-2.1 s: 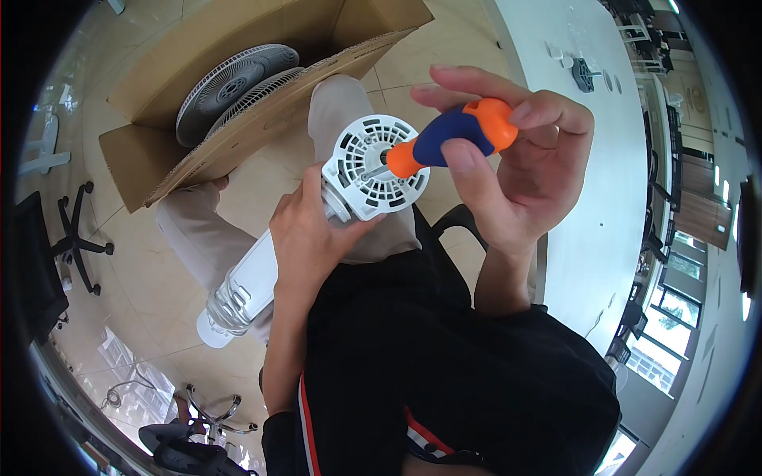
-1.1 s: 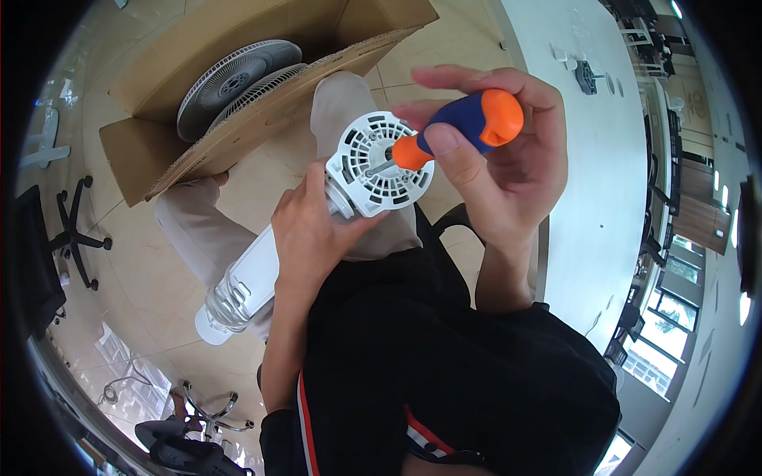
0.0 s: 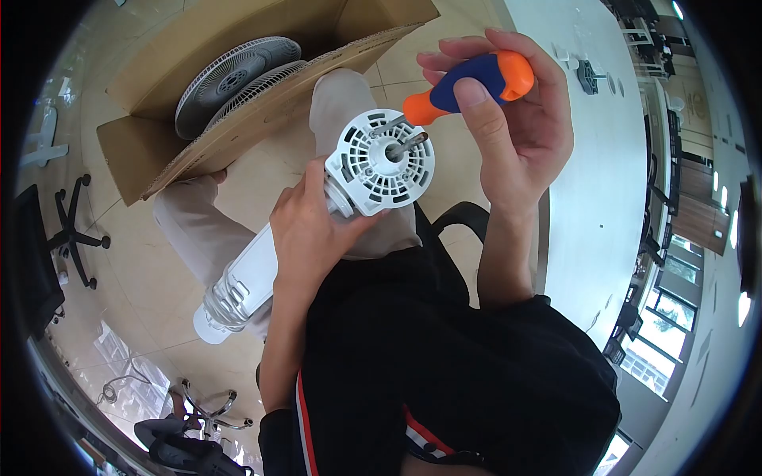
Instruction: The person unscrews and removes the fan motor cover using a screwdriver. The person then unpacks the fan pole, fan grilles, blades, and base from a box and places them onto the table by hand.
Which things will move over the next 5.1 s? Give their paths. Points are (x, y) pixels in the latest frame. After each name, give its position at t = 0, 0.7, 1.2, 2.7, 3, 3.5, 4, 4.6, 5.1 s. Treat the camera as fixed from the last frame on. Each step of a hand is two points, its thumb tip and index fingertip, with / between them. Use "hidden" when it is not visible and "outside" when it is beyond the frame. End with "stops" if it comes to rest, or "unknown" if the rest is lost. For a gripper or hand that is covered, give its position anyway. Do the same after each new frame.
orange and blue screwdriver: (455, 92) (473, 97) (647, 141) (634, 173) (591, 160) (591, 145) (625, 171) (436, 198) (420, 203)
white fan motor with pole: (298, 234) (297, 236) (306, 230) (321, 228) (321, 227) (320, 228) (299, 233) (299, 227) (296, 237)
small metal screw: (369, 134) (372, 137) (557, 111) (579, 150) stops
right hand: (464, 86)/(487, 28) (495, 86)/(523, 36) (688, 158)/(698, 138) (621, 158)/(625, 167) (579, 154)/(588, 148) (581, 143)/(586, 146) (607, 161)/(612, 163) (420, 206)/(423, 179) (432, 211)/(408, 181)

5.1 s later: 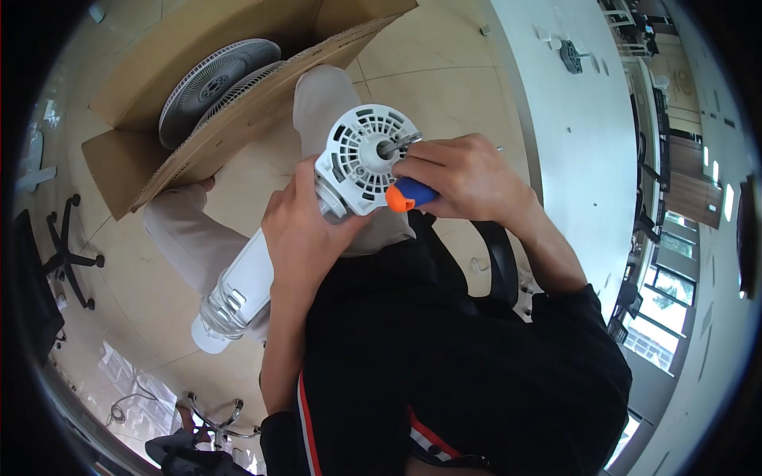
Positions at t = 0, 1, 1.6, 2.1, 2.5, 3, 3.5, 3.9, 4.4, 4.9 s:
orange and blue screwdriver: (412, 193) (414, 179) (551, 139) (591, 155) (609, 156) (367, 204) (374, 181) stops
white fan motor with pole: (288, 238) (287, 237) (290, 229) (295, 223) (296, 225) (289, 239) (279, 240) stops
small metal screw: hidden (395, 159) (507, 135) (579, 134) (573, 130) stops
left hand: (368, 209)/(327, 163) (369, 208)/(327, 164) (368, 207)/(325, 162) (367, 207)/(322, 159) (374, 206)/(327, 160) (358, 210)/(320, 165) stops
right hand: (425, 201)/(399, 171) (416, 197)/(400, 164) (515, 142)/(520, 133) (585, 135)/(584, 143) (596, 134)/(596, 138) (372, 208)/(364, 182) (369, 194)/(362, 164) (367, 194)/(361, 165) (374, 192)/(364, 167) (374, 192)/(363, 169)

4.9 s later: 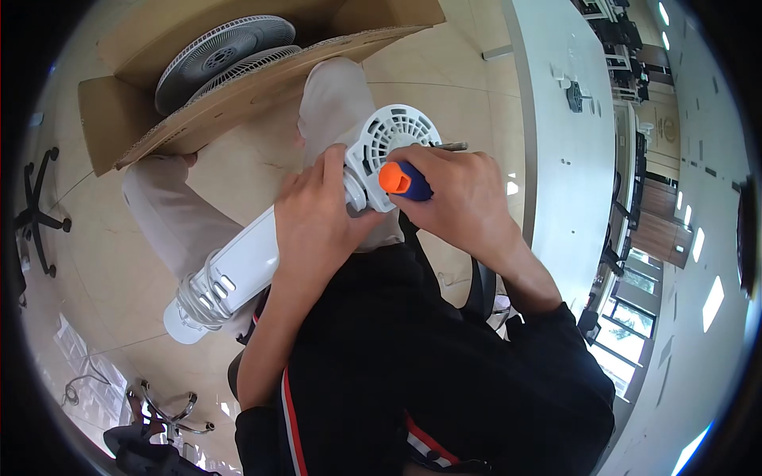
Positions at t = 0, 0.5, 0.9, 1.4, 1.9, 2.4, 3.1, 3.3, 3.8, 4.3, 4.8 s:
orange and blue screwdriver: (405, 180) (403, 179) (400, 181) (423, 193) (420, 197) (418, 195) (413, 197) (415, 198) (579, 233) (591, 195) (592, 205)
white fan motor with pole: (292, 226) (290, 228) (291, 226) (290, 228) (295, 228) (290, 227) (288, 228) (289, 227) (298, 219) (310, 220) (312, 217)
small metal screw: hidden hidden hidden hidden (391, 177) (389, 176) (387, 176) (389, 176) (524, 168) (585, 169) (576, 173)
right hand: (402, 189)/(399, 164) (398, 193)/(404, 166) (399, 195)/(403, 164) (405, 197)/(408, 170) (396, 192)/(403, 177) (398, 193)/(402, 175) (391, 198)/(399, 174) (393, 199)/(401, 176) (538, 194)/(549, 185) (588, 170)/(586, 179) (594, 173)/(588, 188)

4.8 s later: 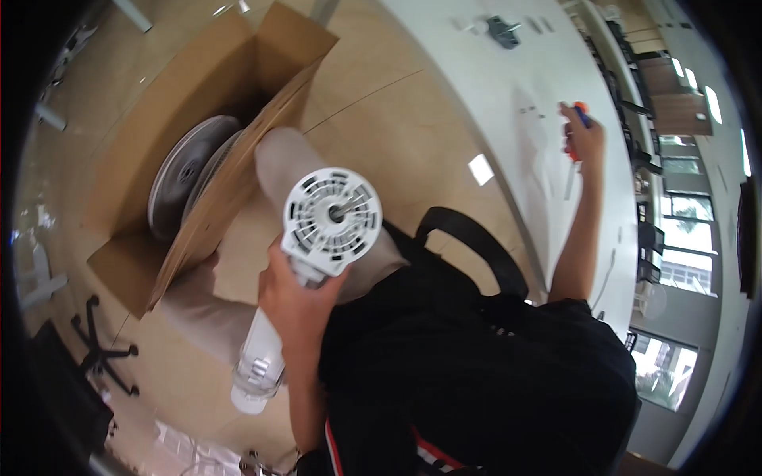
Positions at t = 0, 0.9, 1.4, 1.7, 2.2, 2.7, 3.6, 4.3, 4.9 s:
orange and blue screwdriver: (576, 140) (366, 203) (514, 145) (594, 109) (561, 125) (223, 97) (251, 107) (240, 139) (228, 168)
white fan motor with pole: (283, 303) (281, 309) (284, 298) (290, 301) (292, 305) (276, 313) (266, 299) (191, 299) (137, 333)
round white vented motor cover: (332, 219) (332, 217) (579, 103) (629, 51) (466, 48) (238, 110) (263, 123) (275, 115) (275, 115)
white wire fan grille: (212, 170) (212, 170) (212, 170) (212, 170) (212, 170) (212, 170) (212, 170) (212, 170) (217, 187)
open cardboard box: (207, 161) (207, 161) (207, 161) (207, 161) (207, 161) (207, 161) (220, 157) (245, 179) (245, 179)
left hand: (343, 267)/(290, 236) (342, 266)/(288, 236) (347, 264)/(291, 232) (346, 266)/(289, 235) (350, 265)/(291, 236) (342, 264)/(283, 238) (323, 261)/(268, 225) (189, 276)/(141, 260) (131, 323)/(109, 325)
right hand: (560, 105)/(564, 124) (373, 250)/(314, 169) (598, 209)/(522, 63) (684, 133)/(625, 39) (612, 83)/(526, 41) (210, 156)/(234, 102) (251, 129)/(254, 107) (245, 153)/(249, 146) (234, 169)/(222, 159)

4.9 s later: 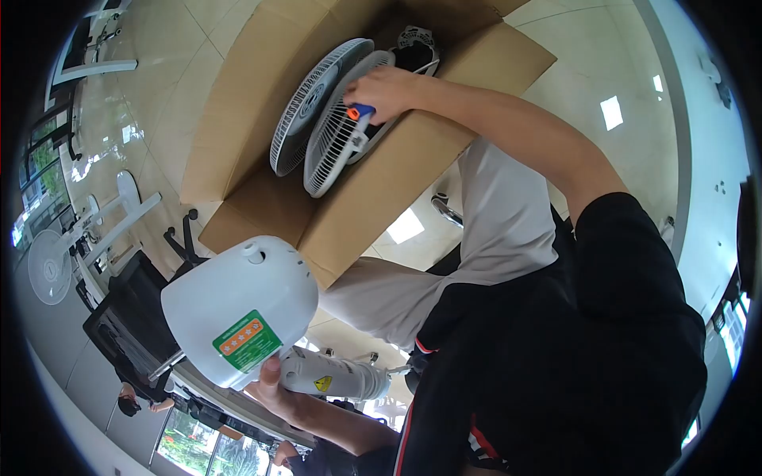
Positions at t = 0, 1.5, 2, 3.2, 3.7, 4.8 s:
orange and blue screwdriver: (363, 113) (345, 94) (364, 112) (363, 124) (390, 111) (354, 91)
white fan motor with pole: (268, 351) (246, 278) (252, 182) (339, 84) (342, 88) (331, 79)
white wire fan grille: (345, 125) (334, 120) (351, 120) (367, 109) (367, 114) (337, 137)
white fan grille with grey hub: (313, 104) (316, 123) hidden hidden hidden hidden
left hand: (266, 360)/(228, 333) (248, 248)/(201, 227) (270, 141)/(225, 121) (381, 44)/(358, 16) (382, 46)/(364, 20) (343, 178)/(335, 178)
right hand: (371, 115)/(354, 100) (359, 111)/(324, 78) (388, 121)/(348, 99) (385, 125)/(346, 102) (368, 125)/(367, 127) (358, 107)/(345, 81)

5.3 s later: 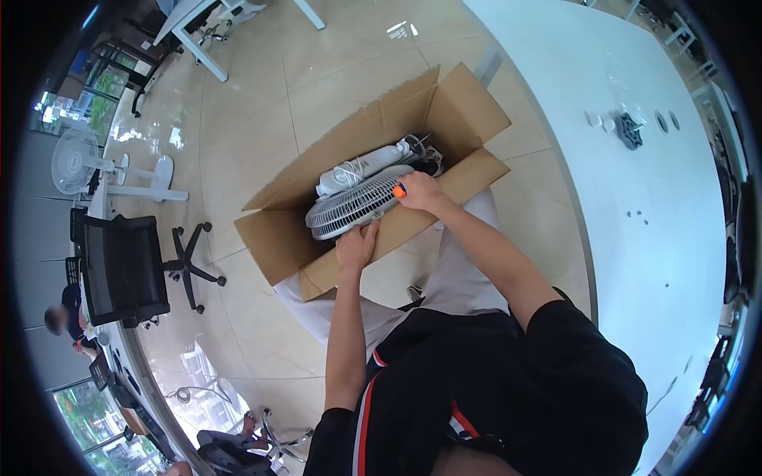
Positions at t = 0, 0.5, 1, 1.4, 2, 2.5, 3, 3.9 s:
orange and blue screwdriver: (404, 190) (410, 204) (523, 15) (658, 121) (652, 129) (459, 64) (342, 182) (370, 164)
dark grey star-shaped locking nut: (629, 131) (629, 131) (629, 131) (629, 131) (627, 134) (430, 103) (338, 191) (335, 196)
right hand: (402, 196)/(400, 187) (406, 206)/(405, 199) (510, 39)/(521, 17) (646, 122)/(651, 118) (640, 133)/(647, 133) (438, 91)/(452, 74) (341, 191)/(343, 182) (371, 176)/(372, 161)

